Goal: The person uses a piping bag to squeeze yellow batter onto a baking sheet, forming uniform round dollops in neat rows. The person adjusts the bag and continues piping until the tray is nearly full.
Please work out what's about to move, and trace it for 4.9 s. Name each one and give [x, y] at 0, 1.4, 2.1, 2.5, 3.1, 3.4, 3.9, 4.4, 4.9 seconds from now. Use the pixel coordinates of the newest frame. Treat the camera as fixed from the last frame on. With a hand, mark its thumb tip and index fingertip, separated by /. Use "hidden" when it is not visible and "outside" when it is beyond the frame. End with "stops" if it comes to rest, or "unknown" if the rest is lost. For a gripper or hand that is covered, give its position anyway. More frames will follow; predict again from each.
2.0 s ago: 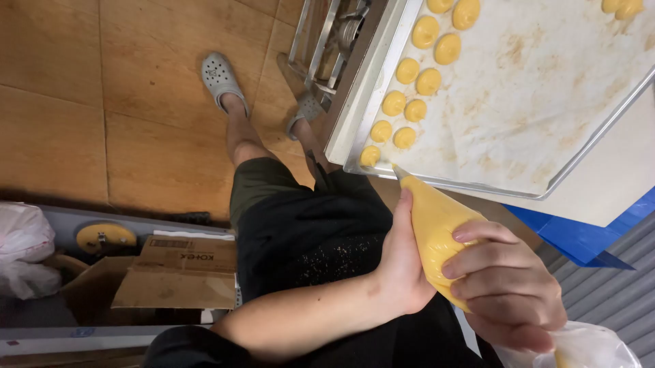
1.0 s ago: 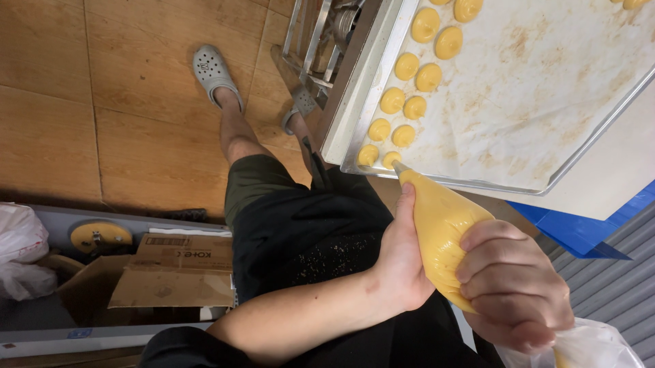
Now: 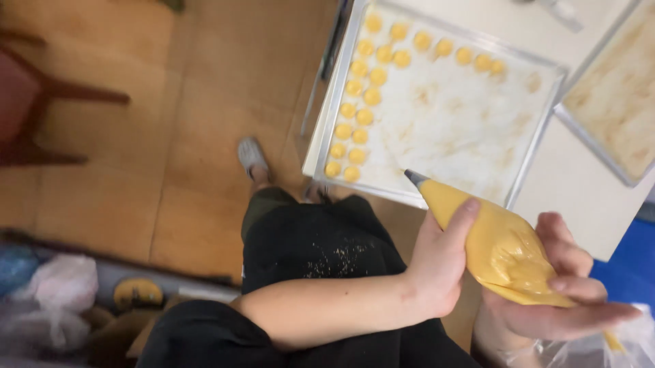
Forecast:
piping bag of yellow batter: [496, 242] [412, 271] [508, 206] [520, 138] [475, 97] [456, 97] [452, 94] stops
left hand: [469, 205]/[474, 201] [392, 248]/[398, 227] [466, 196]/[480, 184] [463, 110]/[501, 107] [427, 86]/[477, 77] [413, 95]/[468, 81] [417, 94]/[471, 78] stops
right hand: [628, 319]/[545, 298] [526, 274]/[457, 270] [648, 185]/[580, 209] outside/[571, 166] [647, 60]/[523, 122] [575, 72]/[483, 123] [524, 66]/[479, 119] [525, 53]/[477, 117] [546, 56]/[490, 120]

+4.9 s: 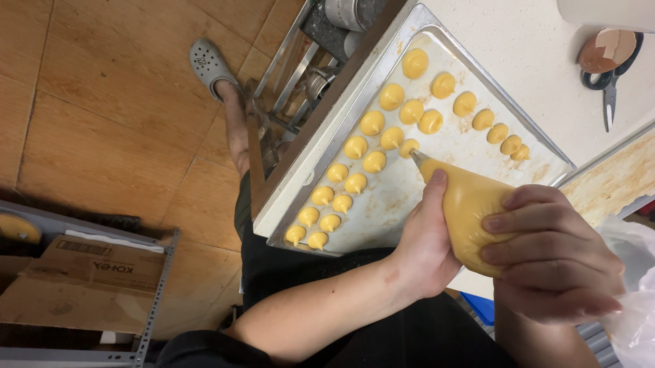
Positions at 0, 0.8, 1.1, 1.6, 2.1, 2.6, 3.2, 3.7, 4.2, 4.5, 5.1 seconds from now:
piping bag of yellow batter: [477, 215] [483, 223] [479, 252] [460, 239] [463, 238] [464, 240] [471, 244] [460, 242] [446, 228] stops
left hand: [434, 175]/[482, 179] [437, 179]/[482, 182] [434, 202]/[481, 207] [417, 195]/[464, 201] [417, 193]/[463, 201] [417, 193]/[462, 199] [426, 197]/[466, 200] [414, 200]/[451, 200] [408, 189]/[449, 191] [407, 189]/[448, 189] [410, 188]/[454, 188]
right hand: [612, 314]/[508, 270] [630, 341]/[513, 281] outside/[514, 314] [552, 345]/[481, 293] [560, 347]/[485, 294] [566, 351]/[488, 298] [583, 365]/[501, 310] [580, 305]/[480, 286] [559, 301]/[479, 287] [545, 304]/[475, 288] [559, 307]/[486, 292]

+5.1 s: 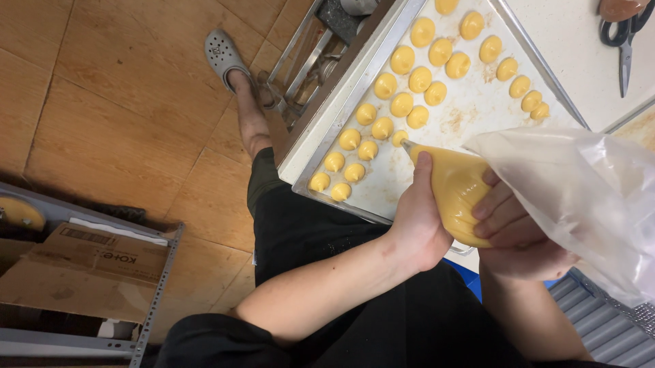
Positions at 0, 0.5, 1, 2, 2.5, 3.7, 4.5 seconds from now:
piping bag of yellow batter: [463, 194] [465, 195] [494, 201] [463, 200] [450, 213] [440, 211] [443, 211]
left hand: [421, 158]/[467, 158] [423, 158]/[468, 160] [444, 160]/[483, 160] [482, 222]/[460, 157] [448, 194]/[434, 176] [406, 177]/[433, 187] [408, 178]/[434, 188]
right hand: [585, 248]/[504, 252] [586, 237]/[515, 253] [650, 260]/[559, 247] [526, 191]/[504, 188] [528, 231]/[488, 240] [528, 275]/[452, 251] [533, 269]/[459, 256]

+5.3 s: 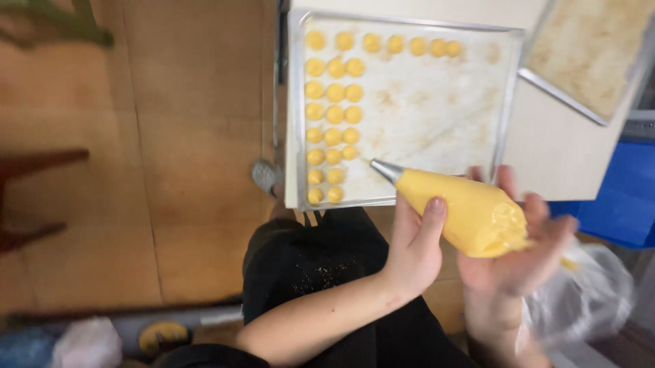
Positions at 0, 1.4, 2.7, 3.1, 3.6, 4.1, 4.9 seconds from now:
piping bag of yellow batter: [473, 215] [612, 324] [463, 231] [445, 226] [439, 226] [440, 226] [445, 229]
left hand: [439, 198]/[440, 177] outside/[584, 309] [431, 198]/[453, 194] [421, 199]/[453, 200] [415, 200]/[447, 200] stops
right hand: [573, 226]/[531, 217] outside [647, 277]/[521, 278] [554, 266]/[474, 267] [534, 261]/[466, 266] [548, 248]/[476, 267] [553, 245]/[484, 271]

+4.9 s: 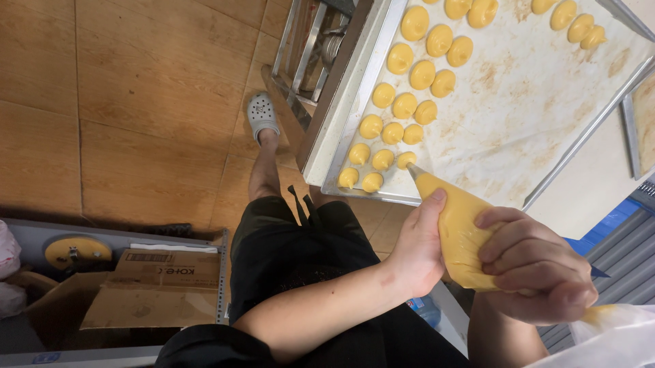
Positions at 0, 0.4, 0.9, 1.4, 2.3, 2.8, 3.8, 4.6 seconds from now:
piping bag of yellow batter: [466, 234] [487, 244] [457, 240] [444, 235] [444, 234] [449, 243] [606, 184] [558, 56]
left hand: [435, 192]/[464, 198] [448, 201]/[467, 192] [421, 199]/[474, 216] [405, 195]/[469, 214] [405, 195]/[460, 208] [411, 200]/[455, 213] [536, 130]/[590, 132] [480, 40]/[553, 25]
right hand: [592, 289]/[501, 285] [628, 297]/[534, 271] [595, 314]/[501, 301] [571, 318]/[481, 296] [574, 313]/[485, 298] [579, 339]/[487, 309] outside outside/[632, 111]

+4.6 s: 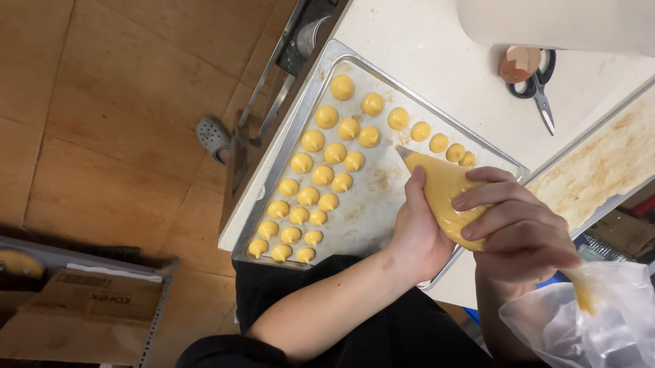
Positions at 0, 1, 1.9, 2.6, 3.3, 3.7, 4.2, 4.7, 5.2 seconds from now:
piping bag of yellow batter: [455, 201] [454, 194] [462, 217] [438, 221] [435, 218] [437, 218] [441, 250] [428, 247] [428, 247]
left hand: [414, 172]/[458, 172] [411, 165]/[457, 164] [415, 185]/[457, 183] [396, 189]/[445, 190] [395, 187]/[444, 189] [396, 186]/[443, 188] [402, 212]/[448, 211] [390, 210]/[438, 210] [389, 210]/[437, 209]
right hand: [588, 266]/[487, 249] [592, 250]/[495, 240] [615, 291]/[502, 270] [517, 283]/[473, 270] [482, 266]/[470, 267] [530, 283]/[476, 269] [575, 341]/[484, 314] [514, 337]/[462, 306] [482, 322]/[464, 302]

